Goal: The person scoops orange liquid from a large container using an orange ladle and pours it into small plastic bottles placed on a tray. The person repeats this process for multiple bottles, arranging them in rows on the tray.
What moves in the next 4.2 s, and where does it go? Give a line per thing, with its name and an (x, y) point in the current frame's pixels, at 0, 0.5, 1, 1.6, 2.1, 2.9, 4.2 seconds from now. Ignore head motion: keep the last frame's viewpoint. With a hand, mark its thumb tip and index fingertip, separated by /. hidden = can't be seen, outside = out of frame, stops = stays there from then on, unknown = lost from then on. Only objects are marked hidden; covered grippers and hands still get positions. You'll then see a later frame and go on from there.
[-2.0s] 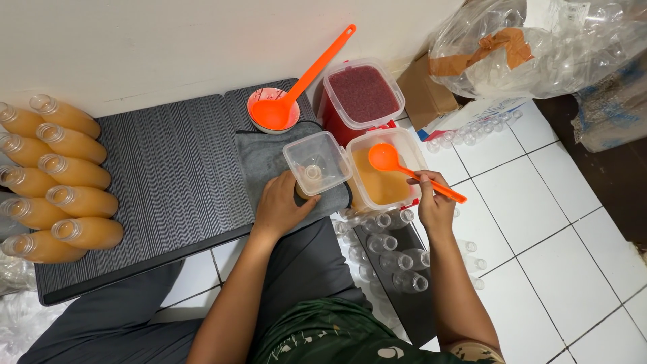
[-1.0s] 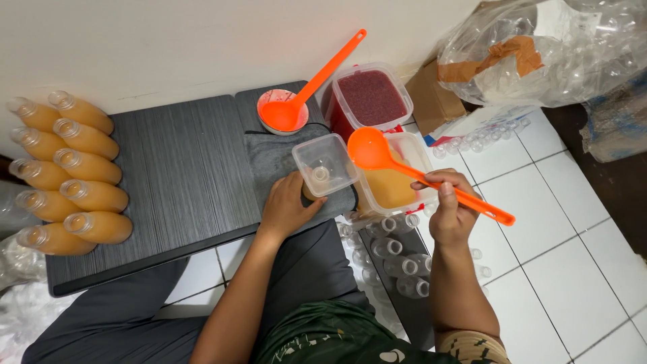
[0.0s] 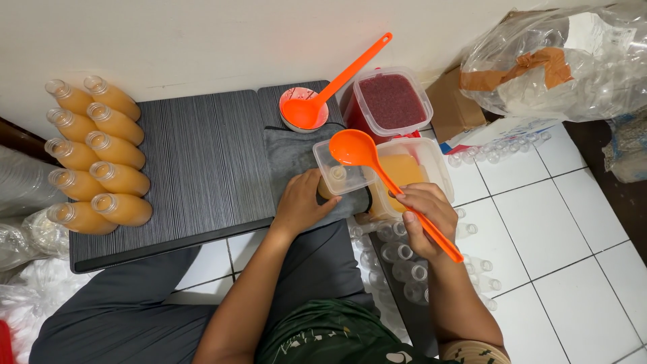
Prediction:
orange ladle: (388, 183) (389, 186) (436, 175) (426, 178) (409, 180) (447, 173) (387, 180)
right hand: (406, 212)/(397, 198) (407, 216)/(395, 205) (442, 184)/(440, 178) (425, 185)/(424, 180) (415, 184)/(410, 179) (468, 176)/(452, 175) (404, 199)/(394, 188)

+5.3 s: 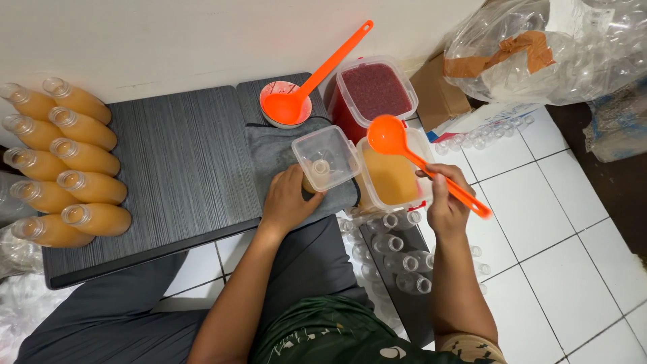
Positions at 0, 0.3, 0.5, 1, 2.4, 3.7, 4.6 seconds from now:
orange ladle: (419, 162) (410, 167) (408, 169) (396, 173) (413, 168) (370, 179) (419, 166)
right hand: (438, 175)/(425, 169) (413, 171)/(412, 170) (408, 173)/(409, 170) (402, 174)/(398, 173) (443, 180)/(422, 175) (390, 203)/(379, 192) (430, 171)/(424, 169)

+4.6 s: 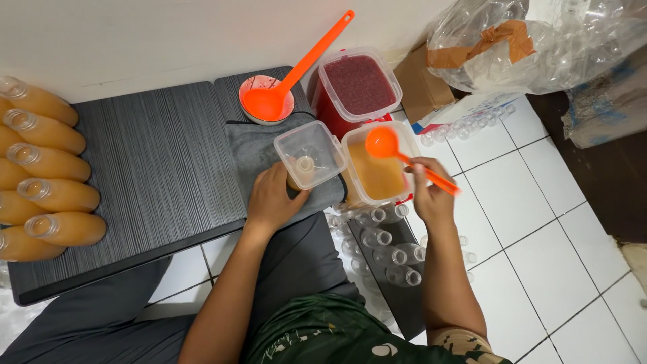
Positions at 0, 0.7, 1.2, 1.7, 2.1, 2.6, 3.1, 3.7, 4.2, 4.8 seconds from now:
orange ladle: (406, 160) (391, 166) (394, 164) (412, 162) (386, 164) (352, 170) (352, 173) (352, 176) (351, 178) (346, 147)
clear square plastic funnel: (309, 156) (309, 155) (308, 155) (308, 155) (310, 156) (311, 160) (311, 161) (310, 156) (309, 155) (280, 136)
small plastic juice bottle: (296, 181) (295, 180) (295, 180) (295, 181) (297, 181) (298, 181) (297, 181) (298, 180) (297, 180) (273, 165)
left hand: (307, 188)/(293, 161) (305, 189)/(293, 161) (305, 189)/(292, 160) (306, 190)/(292, 162) (310, 193)/(296, 164) (309, 193)/(294, 167) (309, 193)/(294, 165) (309, 191)/(293, 165) (309, 191)/(293, 164) (290, 181)/(271, 153)
right hand: (417, 164)/(411, 162) (388, 172)/(386, 167) (405, 167)/(398, 163) (437, 168)/(420, 165) (419, 176)/(398, 169) (376, 188)/(364, 177) (373, 197)/(362, 184) (372, 203)/(362, 191) (370, 205)/(360, 191) (378, 177)/(363, 158)

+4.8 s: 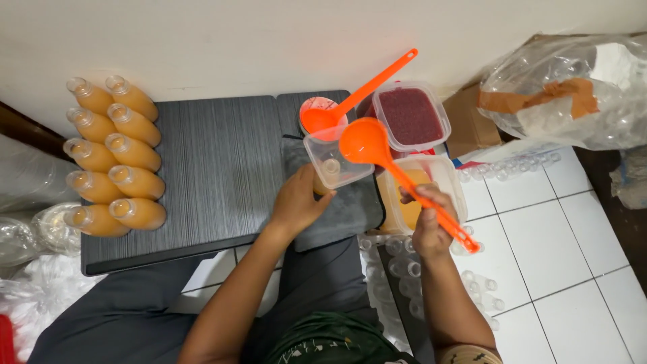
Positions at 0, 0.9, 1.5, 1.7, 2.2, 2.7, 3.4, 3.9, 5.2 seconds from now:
orange ladle: (400, 177) (354, 132) stops
clear square plastic funnel: (338, 157) (228, 111) (194, 110) (186, 106) (185, 106) (185, 106) (168, 84) (146, 72) (145, 72)
small plastic juice bottle: (323, 181) (228, 139) (199, 137) (192, 133) (189, 136) (189, 136) (174, 116) (163, 107) (163, 108)
left hand: (336, 199)/(322, 170) (244, 155)/(224, 130) (213, 146)/(187, 124) (209, 146)/(170, 114) (218, 166)/(170, 140) (132, 170)/(108, 148) (35, 110)/(68, 102) (21, 112)/(72, 104) (23, 191)/(70, 162)
right hand: (430, 211)/(415, 189) (358, 135)/(367, 124) (350, 143)/(360, 128) (345, 141)/(346, 131) (343, 146)/(346, 133) (252, 148)/(254, 131) (176, 127)/(192, 97) (172, 122)/(185, 96) (160, 179)/(166, 171)

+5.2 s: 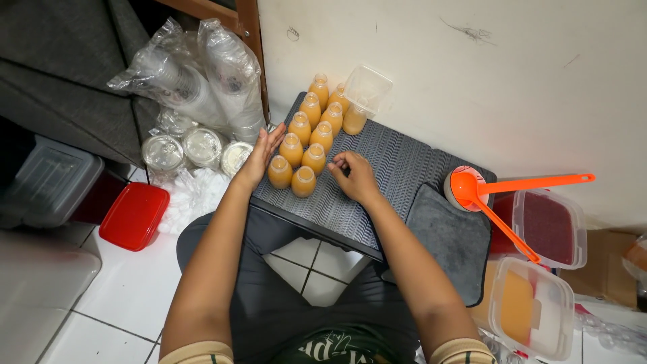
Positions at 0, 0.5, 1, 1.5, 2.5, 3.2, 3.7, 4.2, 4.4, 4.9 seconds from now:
left hand: (261, 130)/(283, 122) (262, 134)/(287, 127) (255, 125)/(282, 119) (271, 100)/(293, 99) (276, 93)/(298, 94) (289, 87)/(309, 89) (264, 121)/(285, 114) (280, 161)/(276, 137) (264, 158)/(275, 138) (266, 152)/(284, 141)
right hand: (329, 165)/(335, 162) (321, 171)/(328, 162) (330, 164)/(332, 157) (338, 139)/(340, 139) (337, 139)/(338, 140) (339, 138)/(339, 139) (339, 144)/(340, 142) (336, 167)/(339, 162) (332, 176)/(334, 169) (314, 197)/(320, 185)

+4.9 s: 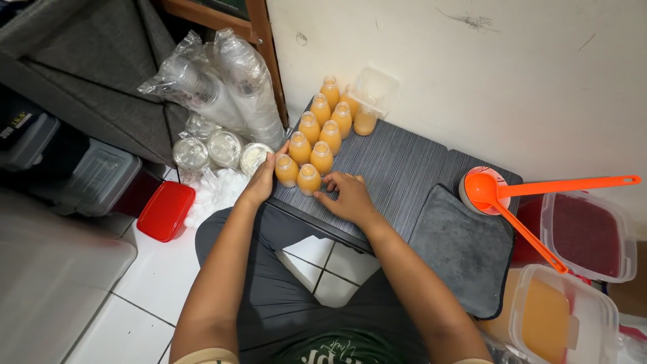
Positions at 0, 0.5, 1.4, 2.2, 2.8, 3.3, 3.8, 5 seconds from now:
left hand: (270, 151)/(290, 141) (272, 137)/(298, 131) (281, 109)/(307, 113) (292, 92)/(317, 96) (295, 88)/(324, 94) (279, 111)/(309, 111) (271, 155)/(287, 138) (267, 129)/(293, 122)
right hand: (316, 195)/(323, 184) (315, 194)/(324, 182) (342, 142)/(341, 145) (351, 137)/(350, 137) (352, 141)/(351, 138) (349, 143)/(348, 138) (331, 167)/(340, 164) (311, 197)/(326, 182)

